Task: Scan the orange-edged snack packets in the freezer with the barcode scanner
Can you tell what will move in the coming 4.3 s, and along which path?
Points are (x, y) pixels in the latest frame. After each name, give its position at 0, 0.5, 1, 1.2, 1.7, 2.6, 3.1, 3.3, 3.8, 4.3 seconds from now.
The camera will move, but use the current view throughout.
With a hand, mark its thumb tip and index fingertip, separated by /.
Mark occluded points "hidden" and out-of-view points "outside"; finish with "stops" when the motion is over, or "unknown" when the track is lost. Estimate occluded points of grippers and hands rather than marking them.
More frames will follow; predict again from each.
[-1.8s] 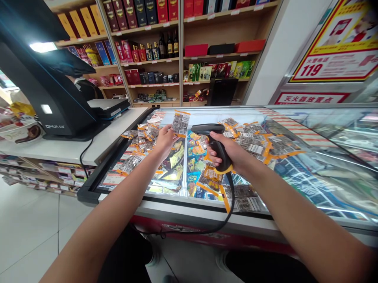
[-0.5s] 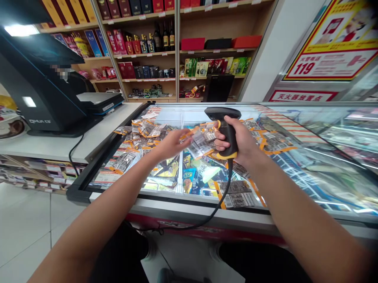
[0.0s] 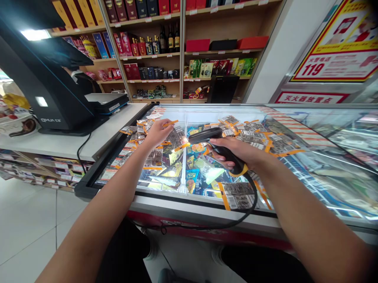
black and yellow barcode scanner: (220, 147) (222, 146) (229, 136) (230, 134) (229, 135) (231, 133) (240, 129) (239, 129) (226, 138) (221, 141)
orange-edged snack packet: (176, 137) (175, 137) (157, 124) hidden hidden hidden hidden hidden hidden hidden
orange-edged snack packet: hidden hidden hidden hidden hidden hidden (219, 159) (215, 161) (182, 119) (179, 118)
left hand: (173, 126)/(173, 129) (171, 126)/(172, 129) (160, 122)/(159, 123) (162, 125)/(154, 111) (199, 152)/(201, 142) (184, 144)/(182, 142) (210, 160)/(209, 157) (207, 163)/(210, 151) (181, 129)/(181, 122) (180, 127)/(178, 120)
right hand: (206, 140)/(214, 148) (209, 139)/(214, 148) (221, 121)/(221, 131) (222, 120)/(222, 130) (221, 121)/(220, 130) (225, 120)/(225, 129) (235, 112)/(233, 123) (234, 113)/(233, 123) (218, 124)/(218, 134) (212, 129)/(213, 139)

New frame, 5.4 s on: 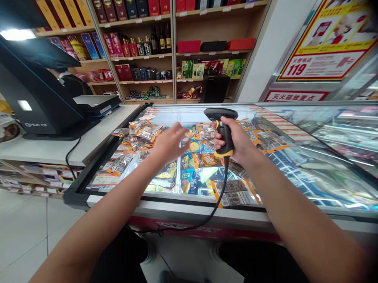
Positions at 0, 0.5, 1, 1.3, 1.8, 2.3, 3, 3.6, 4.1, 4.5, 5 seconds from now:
black and yellow barcode scanner: (224, 130) (226, 127) (211, 141) (211, 141) (224, 130) (226, 128) (216, 136) (218, 133) (230, 126) (228, 128) (215, 137)
orange-edged snack packet: (207, 160) (196, 141) (167, 122) (167, 122) (173, 135) (173, 135) hidden hidden hidden hidden hidden
orange-edged snack packet: (232, 193) (232, 193) (232, 193) (232, 193) (232, 193) (232, 193) (171, 115) (171, 132) hidden hidden hidden
orange-edged snack packet: hidden hidden hidden hidden hidden hidden hidden hidden (208, 134) (204, 129) (174, 116)
left hand: (190, 141)/(190, 134) (189, 145)/(193, 137) (165, 124)/(168, 120) (166, 123)/(168, 121) (165, 131)/(164, 111) (225, 198)/(223, 181) (177, 126)/(174, 121) (167, 129)/(164, 120) (202, 138)/(203, 129) (196, 131)/(198, 129) (175, 121)/(170, 121)
right hand: (218, 115)/(216, 125) (221, 111)/(218, 123) (202, 131)/(202, 143) (202, 131)/(202, 143) (218, 115)/(216, 125) (223, 110)/(220, 121) (208, 125)/(208, 135) (211, 121)/(210, 130) (225, 111)/(223, 121) (222, 113)/(221, 123) (206, 126)/(207, 137)

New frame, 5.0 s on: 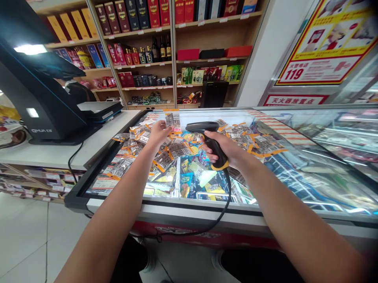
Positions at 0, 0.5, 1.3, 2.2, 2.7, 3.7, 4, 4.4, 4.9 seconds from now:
black and yellow barcode scanner: (211, 141) (225, 132) (217, 145) (229, 134) (221, 143) (237, 127) (227, 135) (218, 145) (215, 148)
orange-edged snack packet: (173, 122) (173, 132) hidden hidden hidden hidden hidden hidden hidden
orange-edged snack packet: hidden hidden hidden (214, 154) (193, 144) (184, 141) hidden hidden hidden
orange-edged snack packet: hidden hidden hidden hidden hidden (222, 158) (195, 135) (184, 145) (184, 143)
left hand: (174, 126)/(169, 126) (170, 135)/(168, 130) (197, 153)/(197, 144) (213, 162)/(219, 147) (189, 149)/(192, 144) (217, 169)/(225, 151) (202, 143)/(194, 128) (181, 149)/(189, 142) (187, 148)/(188, 138)
right hand: (202, 131)/(204, 142) (219, 119)/(217, 128) (207, 138)/(210, 146) (221, 121)/(224, 129) (209, 133)/(215, 141) (233, 109)/(228, 122) (218, 121)/(220, 131) (206, 135)/(212, 145) (203, 139)/(209, 148)

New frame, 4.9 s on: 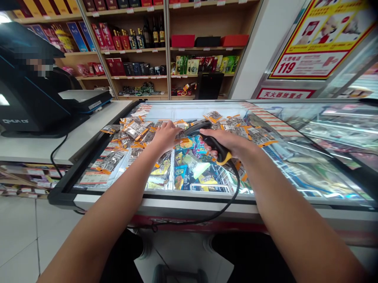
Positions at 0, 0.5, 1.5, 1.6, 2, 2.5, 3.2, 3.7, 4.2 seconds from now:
black and yellow barcode scanner: (209, 139) (233, 118) (216, 143) (217, 143) (220, 138) (225, 131) (222, 140) (222, 139) (233, 121)
orange-edged snack packet: hidden (219, 151) (185, 141) (185, 141) (179, 130) hidden hidden hidden hidden
orange-edged snack packet: hidden hidden hidden hidden (210, 131) (203, 136) (187, 133) (186, 133) (184, 127)
left hand: (181, 140)/(182, 130) (209, 156)/(216, 145) (184, 147)/(184, 141) (184, 147)/(186, 140) (183, 138)/(185, 136) (203, 142)/(200, 134) (193, 140)/(189, 137) (189, 140)/(187, 137) (189, 132)/(191, 126)
right hand: (197, 131)/(203, 140) (231, 97)/(226, 111) (202, 138)/(211, 147) (202, 137)/(211, 147) unknown

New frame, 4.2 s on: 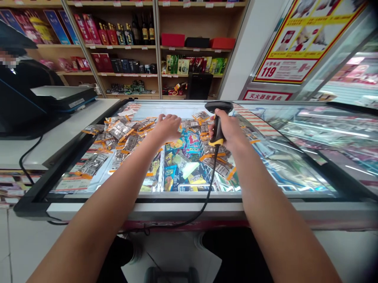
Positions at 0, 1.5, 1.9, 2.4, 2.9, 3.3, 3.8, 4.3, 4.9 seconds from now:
black and yellow barcode scanner: (218, 121) (209, 138) (209, 137) (225, 120) (215, 129) (206, 138) (218, 125) (222, 121) (208, 131)
orange-edged snack packet: (193, 123) (180, 131) (180, 131) hidden hidden hidden hidden hidden hidden
orange-edged snack packet: hidden hidden hidden (204, 130) (189, 132) (182, 130) (171, 130) hidden hidden
orange-edged snack packet: (217, 164) (217, 164) (217, 164) (217, 164) (217, 164) (217, 164) (217, 164) (216, 164) (179, 125)
left hand: (177, 132)/(179, 126) (184, 140)/(184, 135) (184, 140)/(184, 134) (196, 147)/(199, 135) (189, 144)/(188, 137) (184, 139)/(180, 132) (178, 140)/(175, 130) (213, 167)/(202, 152) (173, 125)/(180, 116)
right hand: (213, 108)/(214, 118) (196, 131)/(202, 137) (199, 130)/(204, 138) (221, 104)/(218, 116) (207, 119)/(209, 126) (196, 127)/(201, 140) (212, 112)/(211, 122) (219, 106)/(217, 117) (198, 121)/(202, 130)

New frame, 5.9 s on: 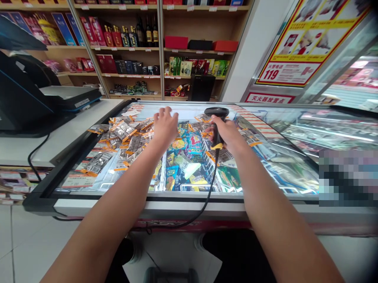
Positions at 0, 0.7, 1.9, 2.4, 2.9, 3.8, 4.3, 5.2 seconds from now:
black and yellow barcode scanner: (216, 126) (213, 131) (212, 136) (216, 134) (214, 132) (221, 126) (213, 133) (212, 135)
orange-edged snack packet: hidden (197, 134) (183, 130) (171, 128) hidden hidden hidden hidden
orange-edged snack packet: hidden hidden hidden hidden (199, 135) (176, 131) hidden hidden
orange-edged snack packet: hidden hidden hidden hidden hidden hidden (203, 143) (191, 138)
left hand: (173, 125)/(177, 118) (196, 143)/(198, 137) (188, 140)/(185, 135) (180, 139)/(176, 133) (192, 143)/(199, 135) (184, 139)/(180, 137) (197, 147)/(199, 139) (201, 155)/(195, 138)
right hand: (210, 115)/(212, 122) (206, 121)/(208, 129) (203, 126)/(207, 136) (205, 128)/(209, 136) (206, 121)/(208, 131) (214, 116)/(215, 124) (204, 122)/(208, 131) (205, 124)/(206, 134)

